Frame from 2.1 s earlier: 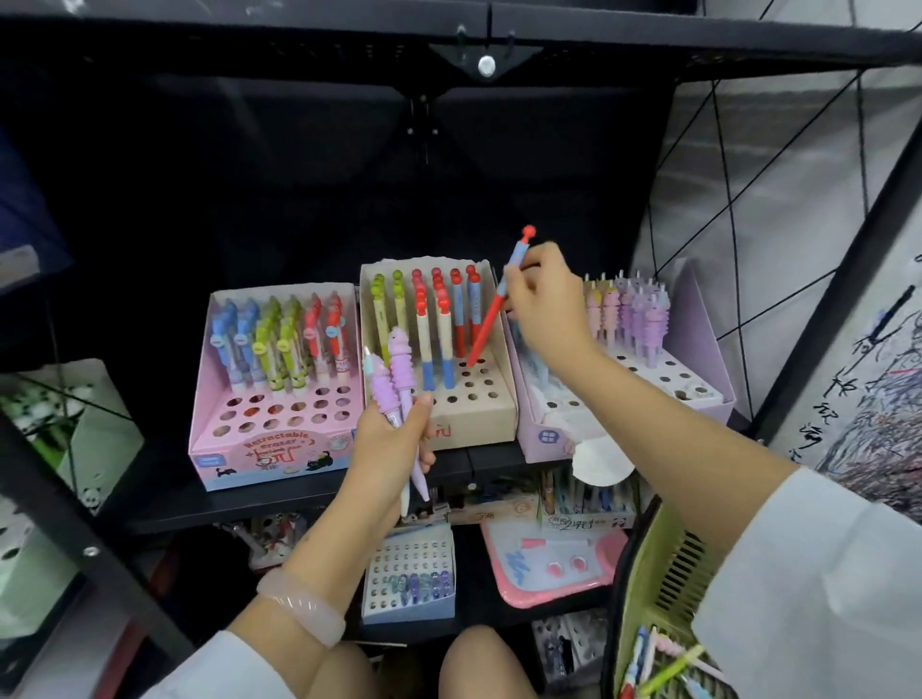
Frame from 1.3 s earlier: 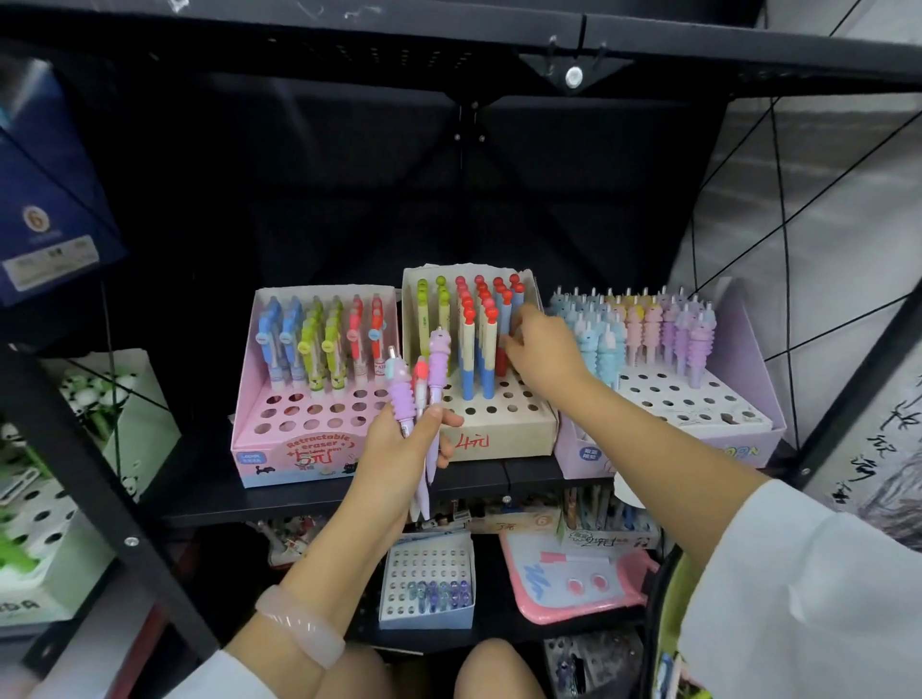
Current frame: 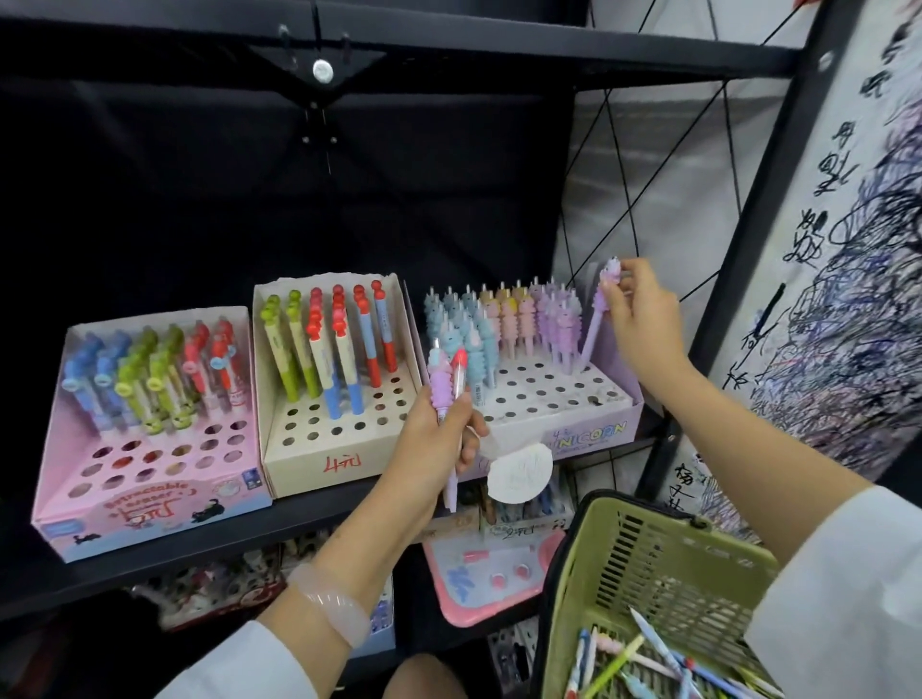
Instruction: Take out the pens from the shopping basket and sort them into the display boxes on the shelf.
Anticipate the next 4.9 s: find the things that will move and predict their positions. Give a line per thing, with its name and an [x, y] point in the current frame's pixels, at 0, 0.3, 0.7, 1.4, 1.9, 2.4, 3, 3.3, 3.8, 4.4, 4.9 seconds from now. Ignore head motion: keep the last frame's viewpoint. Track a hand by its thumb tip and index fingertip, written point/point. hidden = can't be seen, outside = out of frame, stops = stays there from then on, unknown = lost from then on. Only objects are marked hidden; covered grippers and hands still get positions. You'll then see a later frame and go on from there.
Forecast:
purple unicorn pen: [598, 314] [588, 324] [586, 327] [581, 333] [581, 333] [581, 333] [581, 333] hidden hidden hidden hidden
purple unicorn pen: [444, 412] [449, 414] [439, 414] [296, 428] [90, 470] [128, 450] [435, 361] [602, 313] [586, 336] [592, 359] hidden
red and white retractable pen: [460, 386] [468, 388] [460, 383] [340, 365] [205, 381] [225, 374] [225, 374] [225, 374] [225, 374] hidden hidden
left hand: [463, 392]/[472, 383] [472, 393]/[482, 392] [462, 390]/[471, 386] [320, 391]/[332, 387] [91, 440]/[115, 427] [123, 426]/[133, 430] [423, 374]/[408, 358] [489, 388]/[476, 351] [498, 398]/[489, 360] [646, 500]/[653, 470] [672, 648]/[668, 620]
right hand: [607, 277]/[610, 268] [590, 305]/[591, 296] [562, 306]/[563, 305] [336, 322]/[335, 324] [185, 344]/[209, 334] [173, 374]/[197, 382] [437, 322]/[435, 328] [614, 281]/[620, 276] [582, 314]/[590, 311] [655, 438]/[640, 413] outside

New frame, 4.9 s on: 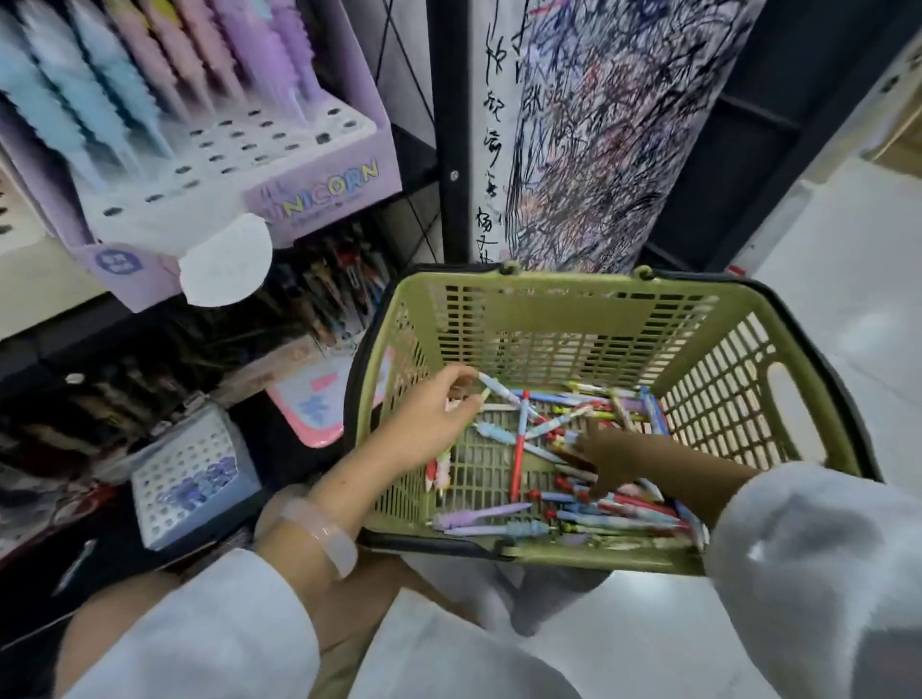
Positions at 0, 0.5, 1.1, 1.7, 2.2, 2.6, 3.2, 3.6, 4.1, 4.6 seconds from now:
red and white retractable pen: hidden hidden [517, 397] [442, 378] [245, 316] [11, 337] outside outside hidden hidden
red and blue ball-top pen: hidden hidden [503, 364] [424, 321] [205, 292] outside outside outside outside outside
green ball-top pen: hidden hidden [503, 267] [407, 195] [111, 135] outside outside outside outside hidden
red and white retractable pen: hidden hidden hidden [394, 280] [144, 273] outside outside outside outside outside
red and blue ball-top pen: hidden hidden [465, 301] [367, 237] [72, 216] outside outside outside outside outside
red and white retractable pen: hidden hidden [486, 371] [408, 349] [193, 339] outside outside outside outside outside
blue and white retractable pen: hidden hidden [468, 363] [382, 318] [141, 313] outside outside outside outside outside
left hand: [481, 389]/[482, 368] [479, 395]/[481, 376] [516, 383]/[506, 349] [442, 343]/[440, 336] [251, 316]/[241, 307] [36, 338]/[20, 325] outside outside outside outside
right hand: [580, 490]/[569, 437] [582, 515]/[571, 479] [454, 312]/[455, 314] [377, 197]/[349, 219] [179, 213]/[215, 220] outside outside outside outside outside

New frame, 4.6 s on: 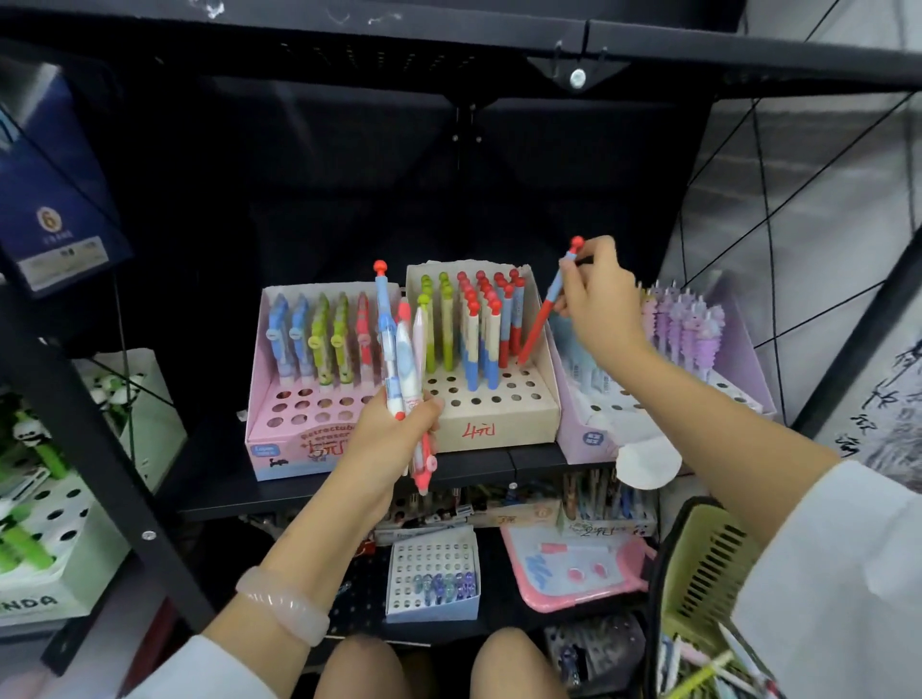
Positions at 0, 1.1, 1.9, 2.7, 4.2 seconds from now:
red and blue ball-top pen: [550, 300] [521, 317] [521, 317] [521, 317] hidden
green ball-top pen: hidden [442, 361] [442, 319] [436, 333] [436, 333]
pink unicorn pen: [421, 368] [435, 389] [372, 387] [378, 385] [671, 316]
red and white retractable pen: [408, 360] [423, 367] [355, 367] [360, 362] [566, 352]
red and blue ball-top pen: [388, 334] [399, 343] [329, 351] [330, 349] [543, 323]
red and white retractable pen: [412, 406] [421, 415] [365, 417] [368, 416] [564, 397]
blue and white retractable pen: [393, 392] [403, 401] [345, 404] [346, 403] [548, 374]
left hand: [434, 402]/[429, 413] [449, 406]/[455, 399] [389, 410]/[388, 409] [395, 404]/[394, 408] [581, 388]/[584, 402]
right hand: [565, 255]/[571, 258] [443, 332]/[436, 346] [433, 279]/[444, 284] [391, 326]/[393, 334] [675, 302]/[673, 310]

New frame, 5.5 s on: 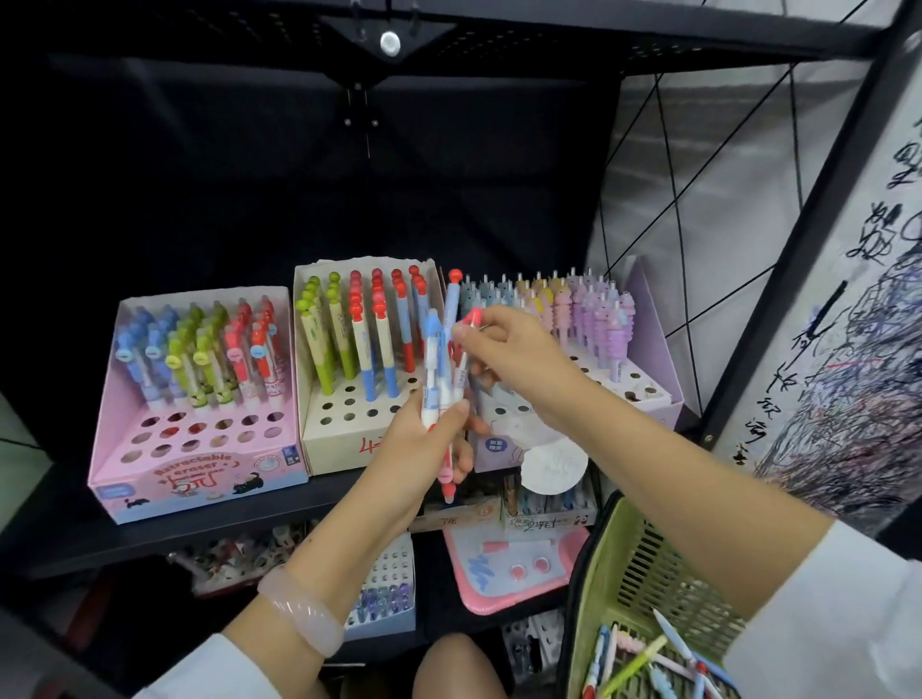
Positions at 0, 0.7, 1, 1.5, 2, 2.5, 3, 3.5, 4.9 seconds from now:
red and white retractable pen: [462, 368] [267, 325] [241, 368] [246, 364] hidden hidden hidden hidden hidden
red and blue ball-top pen: [448, 339] [215, 343] [126, 369] [196, 359] [422, 289] [421, 323] [430, 322] stops
red and white retractable pen: [445, 418] [239, 450] [145, 456] [176, 443] [293, 421] [311, 417] [341, 418] [410, 354] [271, 370]
blue and white retractable pen: [431, 389] [202, 397] [105, 419] [146, 420] [269, 399] [283, 394] [299, 391] [302, 396] [160, 414]
left hand: [461, 397]/[472, 409] [233, 395]/[259, 404] [145, 408]/[163, 407] [184, 418]/[212, 429] [299, 395]/[315, 415] [312, 404]/[335, 402] [334, 391]/[359, 400] [335, 394]/[362, 385] [154, 428]/[180, 424]
right hand: [455, 325]/[453, 333] [286, 268]/[278, 280] [239, 325]/[252, 320] [224, 325]/[234, 334] [428, 252]/[424, 265] [417, 307]/[424, 315] [379, 360]/[358, 331] [368, 397]/[341, 397] [247, 347]/[279, 357]

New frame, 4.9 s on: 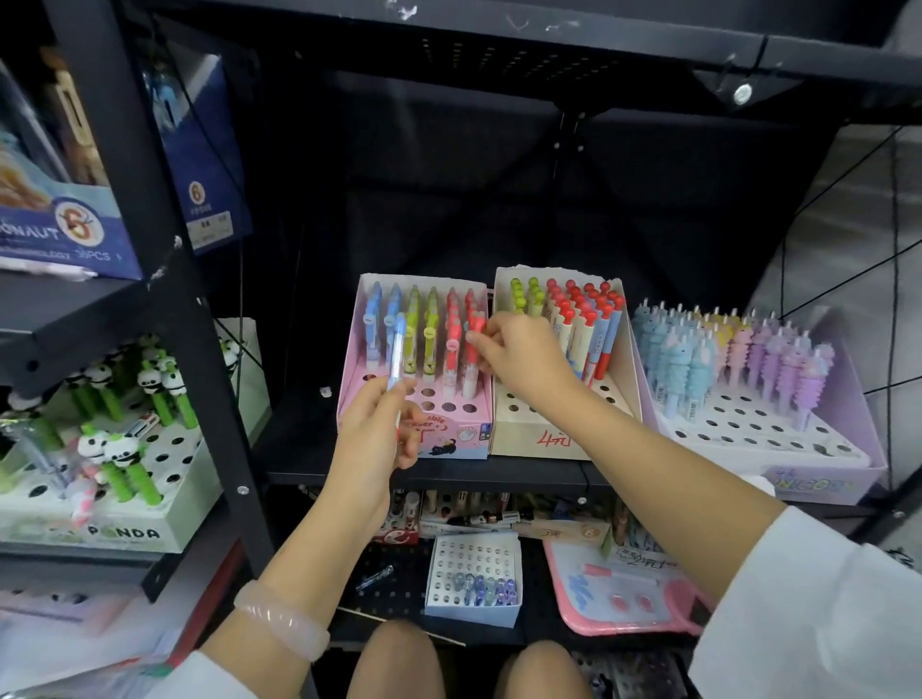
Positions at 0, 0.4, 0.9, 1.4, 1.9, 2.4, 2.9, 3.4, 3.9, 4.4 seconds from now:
blue and white retractable pen: [396, 372] [423, 368] [394, 320] [375, 328] [374, 341] [374, 341] hidden hidden hidden hidden
pink unicorn pen: hidden hidden hidden hidden hidden hidden hidden hidden [829, 684] [856, 625]
bunch of blue and white pens: hidden hidden hidden hidden hidden hidden hidden hidden outside [888, 692]
left hand: [400, 382]/[421, 383] [433, 384]/[437, 374] [322, 372]/[336, 348] [345, 384]/[347, 359] [361, 380]/[374, 350] [730, 561]/[747, 549] outside outside/[827, 695] outside/[803, 673] outside/[901, 680]
right hand: [467, 329]/[483, 343] [456, 316]/[469, 330] [415, 282]/[416, 275] [380, 302]/[376, 294] [397, 320]/[392, 287] [760, 567]/[740, 555] outside outside outside [864, 653]/[867, 638]

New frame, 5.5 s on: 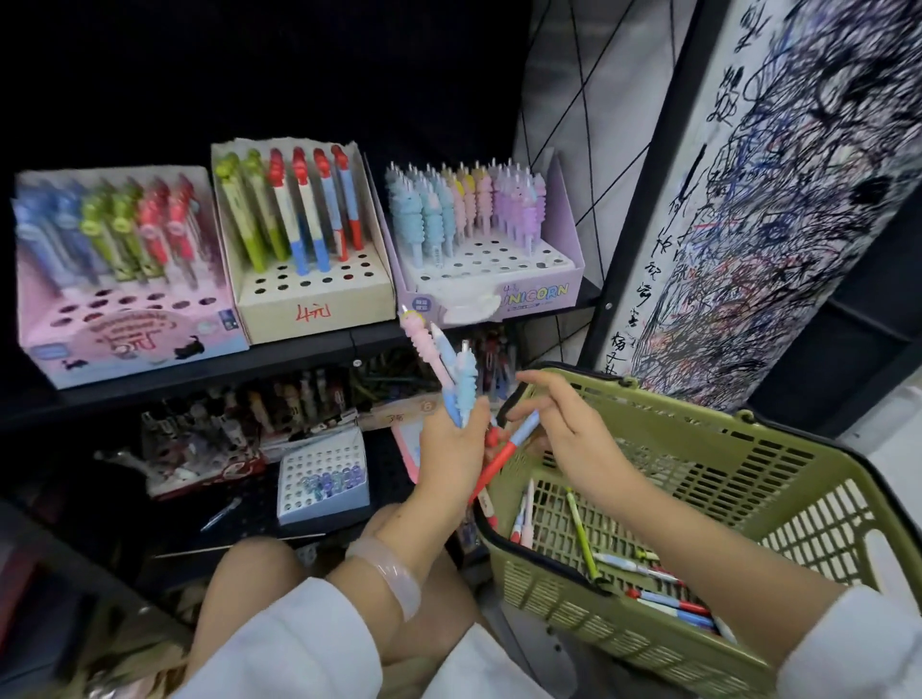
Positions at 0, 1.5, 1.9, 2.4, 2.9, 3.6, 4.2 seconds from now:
red and blue ball-top pen: [503, 457] [365, 163] [360, 196] [356, 214] stops
pink unicorn pen: [436, 368] [230, 251] [232, 251] [270, 249] [373, 219] [487, 194] [478, 207]
bunch of blue and white pens: [467, 418] [266, 308] [263, 302] [293, 297] [372, 300] [391, 281] [376, 288]
left hand: [480, 398]/[488, 420] [280, 288]/[292, 300] [282, 294]/[293, 314] [314, 292]/[324, 318] [398, 291]/[402, 319] [411, 273]/[414, 293] [394, 272]/[407, 288]
right hand: [537, 395]/[511, 371] [371, 141]/[379, 151] [358, 186]/[368, 197] [288, 163]/[281, 177] [369, 187]/[367, 193] [491, 163]/[501, 176] [487, 205]/[489, 184]

